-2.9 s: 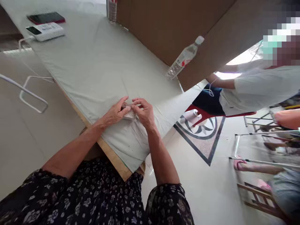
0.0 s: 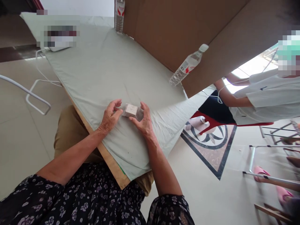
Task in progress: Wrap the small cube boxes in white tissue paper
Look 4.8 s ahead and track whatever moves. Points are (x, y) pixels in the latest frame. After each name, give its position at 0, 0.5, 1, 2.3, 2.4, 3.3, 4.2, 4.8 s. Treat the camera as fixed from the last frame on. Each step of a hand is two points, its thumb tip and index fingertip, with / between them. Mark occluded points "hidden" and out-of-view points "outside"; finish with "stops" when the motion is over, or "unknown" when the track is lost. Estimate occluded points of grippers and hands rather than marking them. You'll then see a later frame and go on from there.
white tissue paper sheet: (131, 111) (131, 111) (130, 111) (130, 110) (131, 110) (136, 108) (142, 110) (138, 101)
left hand: (121, 110)/(122, 100) (126, 115)/(126, 100) (127, 115)/(124, 98) (129, 113)/(127, 100) (130, 115)/(128, 100) (132, 116)/(131, 106) (125, 107)/(123, 108) (131, 107)/(135, 103)
right hand: (128, 117)/(139, 101) (129, 116)/(136, 103) (128, 117)/(133, 104) (135, 103)/(132, 105) (136, 99)/(133, 101) (141, 98)/(143, 102) (153, 109)/(152, 114) (140, 110)/(145, 101)

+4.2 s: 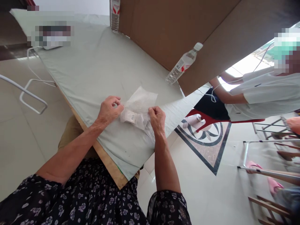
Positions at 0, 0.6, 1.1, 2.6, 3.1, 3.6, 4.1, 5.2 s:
small beige cube box: (131, 117) (131, 117) (131, 117) (131, 117) (131, 117) (163, 109) (132, 113) (129, 113)
white tissue paper sheet: (138, 109) (135, 100) (131, 107) (129, 111) stops
left hand: (122, 106)/(120, 107) (127, 106)/(132, 102) (121, 117)/(114, 120) (114, 119)/(114, 109) (120, 124)/(123, 114) (120, 125)/(124, 111) (122, 125)/(124, 109) (121, 128)/(123, 111)
right hand: (150, 107)/(149, 112) (137, 109)/(142, 100) (135, 131)/(135, 134) (128, 126)/(132, 114) (131, 127)/(134, 116) (159, 110)/(166, 104) (129, 117)/(130, 105) (133, 122)/(136, 109)

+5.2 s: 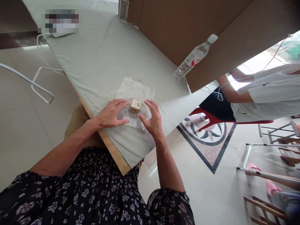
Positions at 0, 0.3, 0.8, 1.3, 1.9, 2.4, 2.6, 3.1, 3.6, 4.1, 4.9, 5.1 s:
white tissue paper sheet: (135, 104) (135, 104) (137, 97) (138, 96) (138, 95) (136, 96) (136, 95) (135, 93) (143, 95) (145, 100) (145, 96) (144, 95)
left hand: (126, 120)/(130, 103) (123, 125)/(128, 115) (133, 106)/(132, 107) (137, 102)/(134, 102) (137, 103)/(134, 103) (119, 99)/(117, 96) (121, 101)/(114, 95) (122, 101)/(118, 103) (132, 101)/(132, 101) (135, 106)/(137, 105) (136, 107)/(138, 106) (138, 106)/(139, 106)
right hand: (139, 114)/(143, 102) (137, 125)/(135, 122) (144, 104)/(142, 107) (141, 101)/(139, 104) (137, 109)/(134, 107) (133, 106)/(132, 104) (133, 106)/(132, 105) (131, 105)/(131, 106) (133, 105)/(134, 95) (154, 109)/(157, 101) (145, 103)/(152, 94) (142, 101)/(149, 92)

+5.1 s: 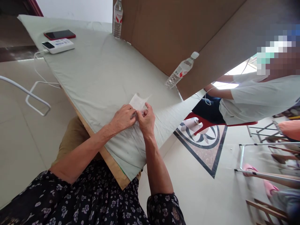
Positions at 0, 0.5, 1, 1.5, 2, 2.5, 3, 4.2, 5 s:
white tissue paper sheet: (139, 105) (136, 105) (136, 106) (135, 105) (135, 114) (132, 113) (132, 113) (131, 114) (130, 115)
left hand: (133, 115)/(135, 115) (130, 115)/(133, 106) (132, 115)/(134, 108) (133, 115)/(139, 111) (134, 115)/(132, 103) (131, 118)/(133, 109) (133, 121)/(132, 105) (132, 115)/(130, 103) (132, 108)/(131, 105)
right hand: (137, 110)/(143, 102) (138, 117)/(134, 103) (144, 109)/(146, 103) (134, 103)/(137, 105) (135, 113)/(133, 115) (134, 115)/(133, 114) (136, 118)/(138, 112) (135, 116)/(138, 105) (135, 109)/(134, 111)

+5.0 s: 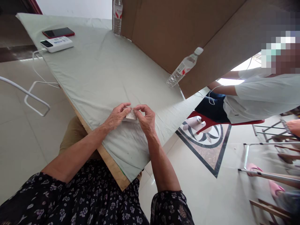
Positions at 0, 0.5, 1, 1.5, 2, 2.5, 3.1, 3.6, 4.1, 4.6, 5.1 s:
white tissue paper sheet: (131, 115) (131, 117) (130, 116) (130, 114) (129, 114) (130, 114) (129, 112) (136, 110) (137, 107) stops
left hand: (133, 108)/(131, 105) (131, 109)/(131, 105) (127, 113)/(127, 101) (126, 110)/(125, 100) (126, 113)/(126, 102) (125, 111)/(125, 101) (127, 114)/(128, 102) (129, 119)/(131, 100) (131, 114)/(132, 106) (121, 106)/(119, 109) (125, 110)/(130, 104)
right hand: (136, 110)/(135, 111) (141, 118)/(139, 114) (129, 124)/(136, 104) (129, 121)/(135, 106) (148, 114)/(147, 109) (162, 113)/(158, 112) (133, 111)/(132, 115) (143, 87)/(142, 90) (150, 85)/(150, 88) (146, 105)/(147, 109) (149, 106)/(149, 104)

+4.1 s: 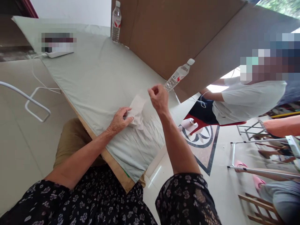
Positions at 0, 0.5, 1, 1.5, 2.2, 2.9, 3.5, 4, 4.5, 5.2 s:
small beige cube box: hidden (132, 120) (132, 120) (132, 120) (161, 114) (161, 114) (161, 114) (163, 113) (134, 114) (129, 114)
white tissue paper sheet: (137, 111) (135, 111) (138, 112) (132, 116) (129, 112) stops
left hand: (132, 117)/(132, 110) (121, 110)/(119, 112) (127, 114)/(132, 108) (124, 111)/(120, 117) (123, 125)/(121, 114) (123, 123)/(120, 110) (121, 116)/(123, 111) (126, 126)/(128, 112) (127, 128)/(127, 106) (121, 128)/(122, 108)
right hand: (148, 90)/(149, 92) (145, 108)/(147, 113) (148, 110)/(148, 108) (135, 141)/(133, 141) (160, 115)/(165, 110) (126, 121)/(130, 111) (125, 122)/(130, 111) (156, 114)/(164, 107) (131, 118)/(131, 107) (127, 119)/(127, 107)

